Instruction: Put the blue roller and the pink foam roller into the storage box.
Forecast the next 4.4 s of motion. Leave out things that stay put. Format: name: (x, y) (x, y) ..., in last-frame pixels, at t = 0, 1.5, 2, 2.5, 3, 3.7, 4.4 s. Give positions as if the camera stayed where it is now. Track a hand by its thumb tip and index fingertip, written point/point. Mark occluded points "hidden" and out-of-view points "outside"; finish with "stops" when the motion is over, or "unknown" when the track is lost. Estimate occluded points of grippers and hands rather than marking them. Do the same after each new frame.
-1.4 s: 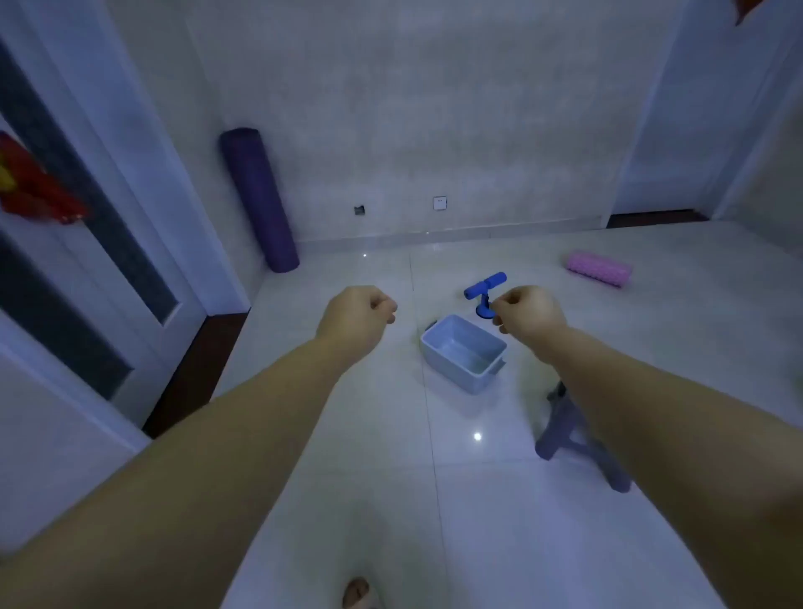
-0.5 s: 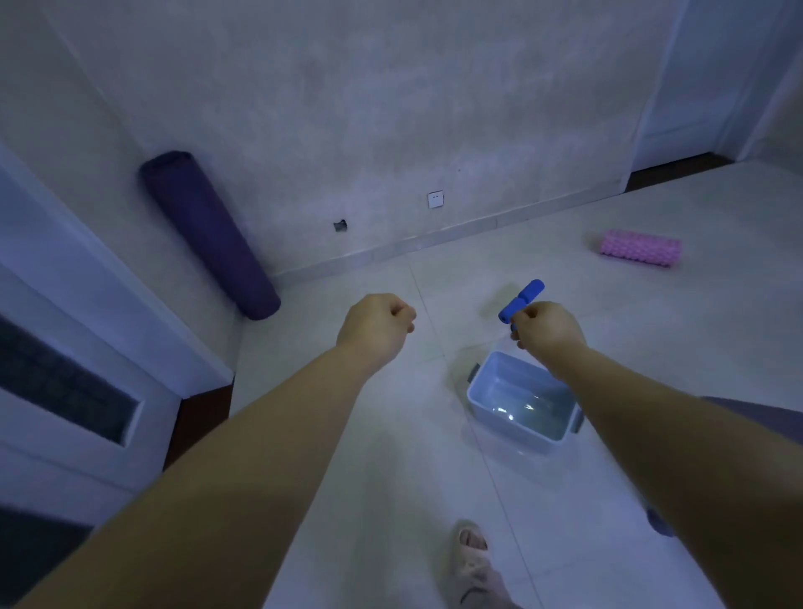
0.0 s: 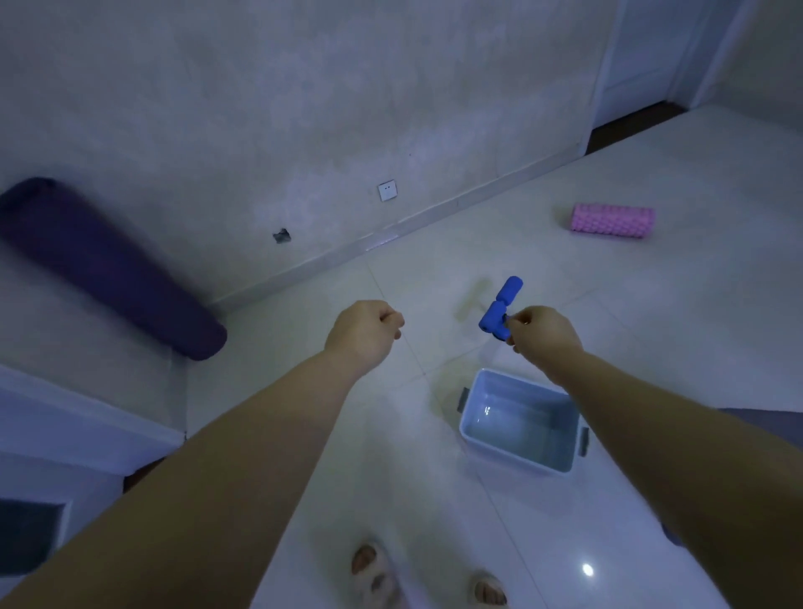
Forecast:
light blue plastic storage box: (521, 422) (521, 422) (521, 422) (521, 422) (521, 422) (515, 415) (537, 374)
left hand: (397, 315)/(403, 328) (498, 156)/(494, 165) (526, 196)/(520, 201) (516, 235)/(514, 239) (533, 294)/(536, 296) (545, 337)/(549, 341) (553, 322)/(554, 327)
right hand: (515, 320)/(506, 333) (546, 219)/(539, 221) (536, 247)/(532, 250) (523, 279)/(521, 281) (537, 343)/(540, 346) (534, 380)/(540, 390) (548, 353)/(555, 357)

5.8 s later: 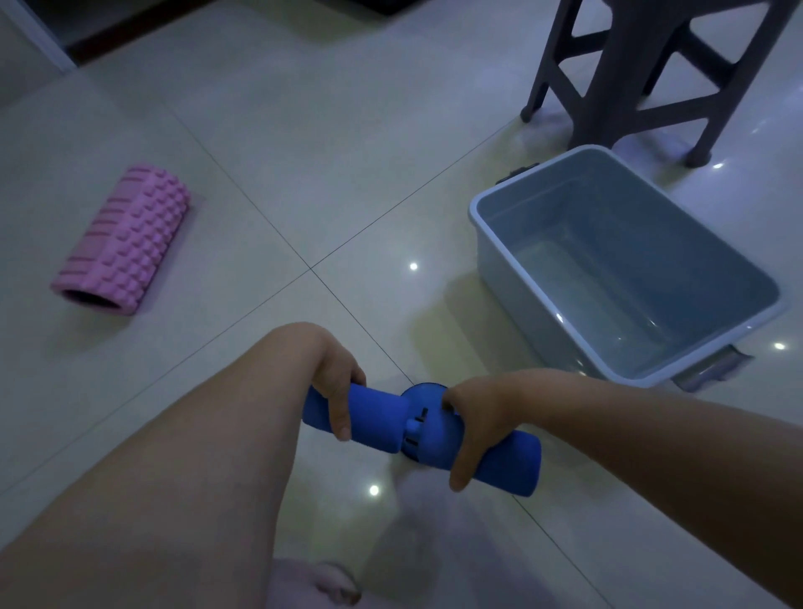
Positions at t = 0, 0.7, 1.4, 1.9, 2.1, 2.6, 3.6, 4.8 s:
light blue plastic storage box: (615, 270) (615, 270) (615, 270) (615, 270) (615, 270) (615, 270) (590, 251) (432, 258)
blue T-shaped roller with suction base: (417, 431) (418, 292) (489, 111) (594, 155) (589, 183) (556, 203) (524, 206) (404, 210)
left hand: (344, 436)/(357, 397) (365, 297)/(360, 280) (444, 115)/(418, 134) (576, 160)/(544, 174) (576, 187)/(545, 197) (538, 197)/(503, 203) (491, 233)/(458, 208) (405, 327)/(398, 333)
right hand: (449, 488)/(450, 431) (466, 315)/(445, 275) (564, 87)/outside (654, 160)/(673, 102) (640, 197)/(638, 159) (583, 219)/(592, 187) (506, 293)/(501, 297) (526, 269)/(536, 226)

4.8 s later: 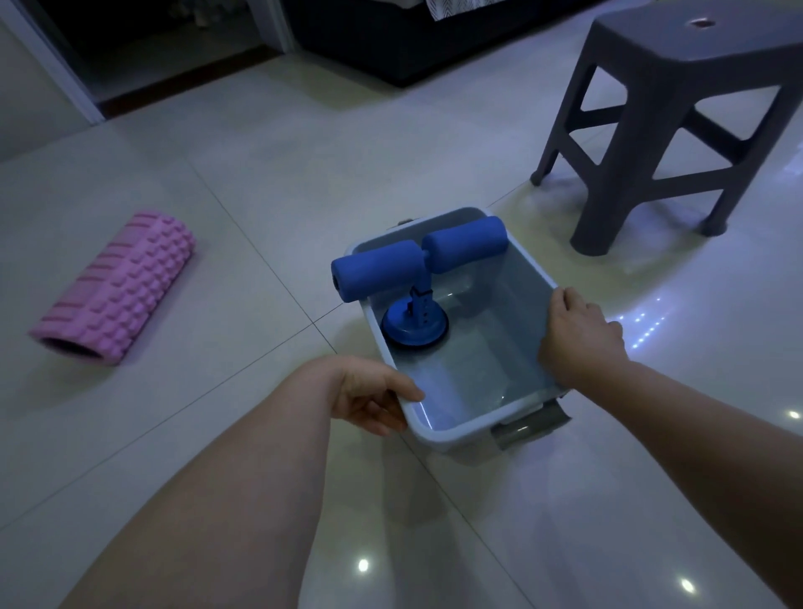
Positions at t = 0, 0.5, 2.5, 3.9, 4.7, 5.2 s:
light blue plastic storage box: (458, 329) (376, 304) (262, 265) (344, 314) (369, 320) (369, 320)
pink foam roller: (117, 285) (117, 285) (112, 281) (211, 361) (204, 373) (177, 456)
left hand: (420, 402)/(411, 407) (297, 344)/(297, 341) (97, 330)/(98, 338) (238, 437)/(227, 441) (191, 409)/(157, 420) (144, 486)/(175, 529)
right hand: (556, 340)/(564, 293) (458, 335)/(457, 291) (316, 285)/(319, 242) (411, 347)/(420, 293) (207, 429)/(229, 397) (205, 426)/(236, 450)

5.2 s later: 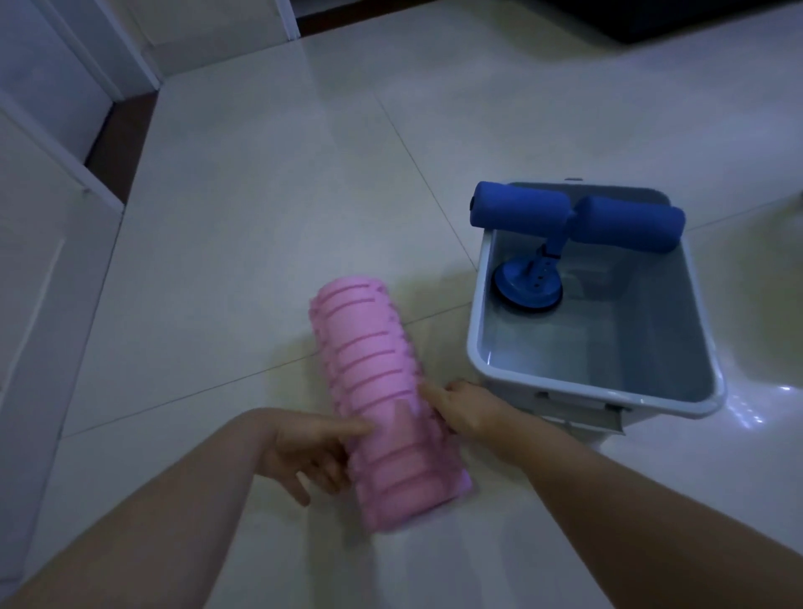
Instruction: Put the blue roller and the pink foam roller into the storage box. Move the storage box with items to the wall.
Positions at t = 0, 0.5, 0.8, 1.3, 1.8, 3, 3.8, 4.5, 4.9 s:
light blue plastic storage box: (587, 308) (587, 308) (587, 308) (587, 308) (587, 308) (599, 351) (640, 368) (666, 383) (658, 389)
pink foam roller: (386, 399) (349, 418) (318, 292) (651, 54) (632, 220) outside stops
left hand: (382, 429)/(364, 464) (346, 396)/(344, 409) (316, 287)/(315, 290) (697, 100)/(574, 71) (669, 303)/(583, 213) (536, 366)/(535, 371) (492, 339)/(498, 339) (542, 307)/(527, 341) (535, 312)/(518, 337)
right hand: (416, 379)/(430, 410) (352, 432)/(375, 396) (336, 335)/(362, 291) (751, 92)/(771, 23) (691, 266)/(682, 229) (746, 379)/(772, 331) outside outside outside

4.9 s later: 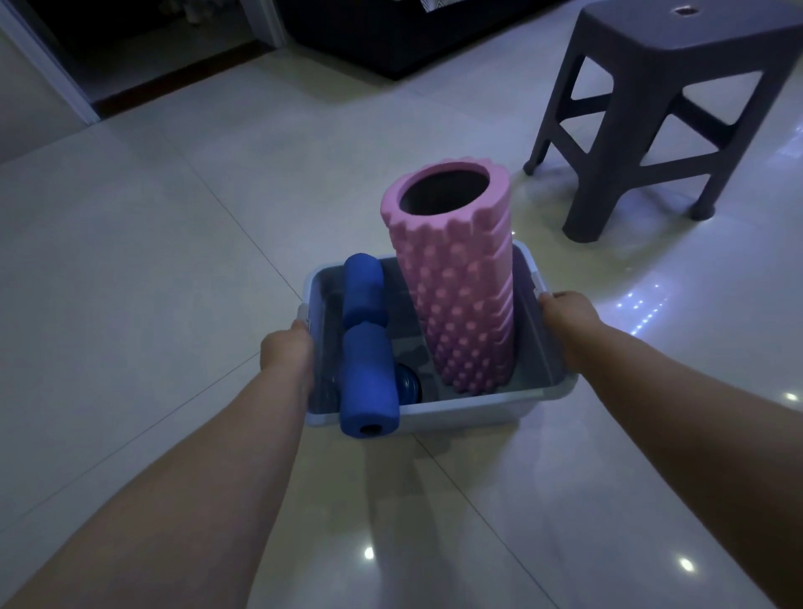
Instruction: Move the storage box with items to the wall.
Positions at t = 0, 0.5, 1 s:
light blue plastic storage box: (429, 345) (446, 334) (536, 138)
left hand: (299, 319)/(303, 343) (298, 329)/(302, 348) (171, 319)/(173, 334)
right hand: (543, 298)/(535, 313) (566, 311)/(552, 311) (730, 192)/(690, 223)

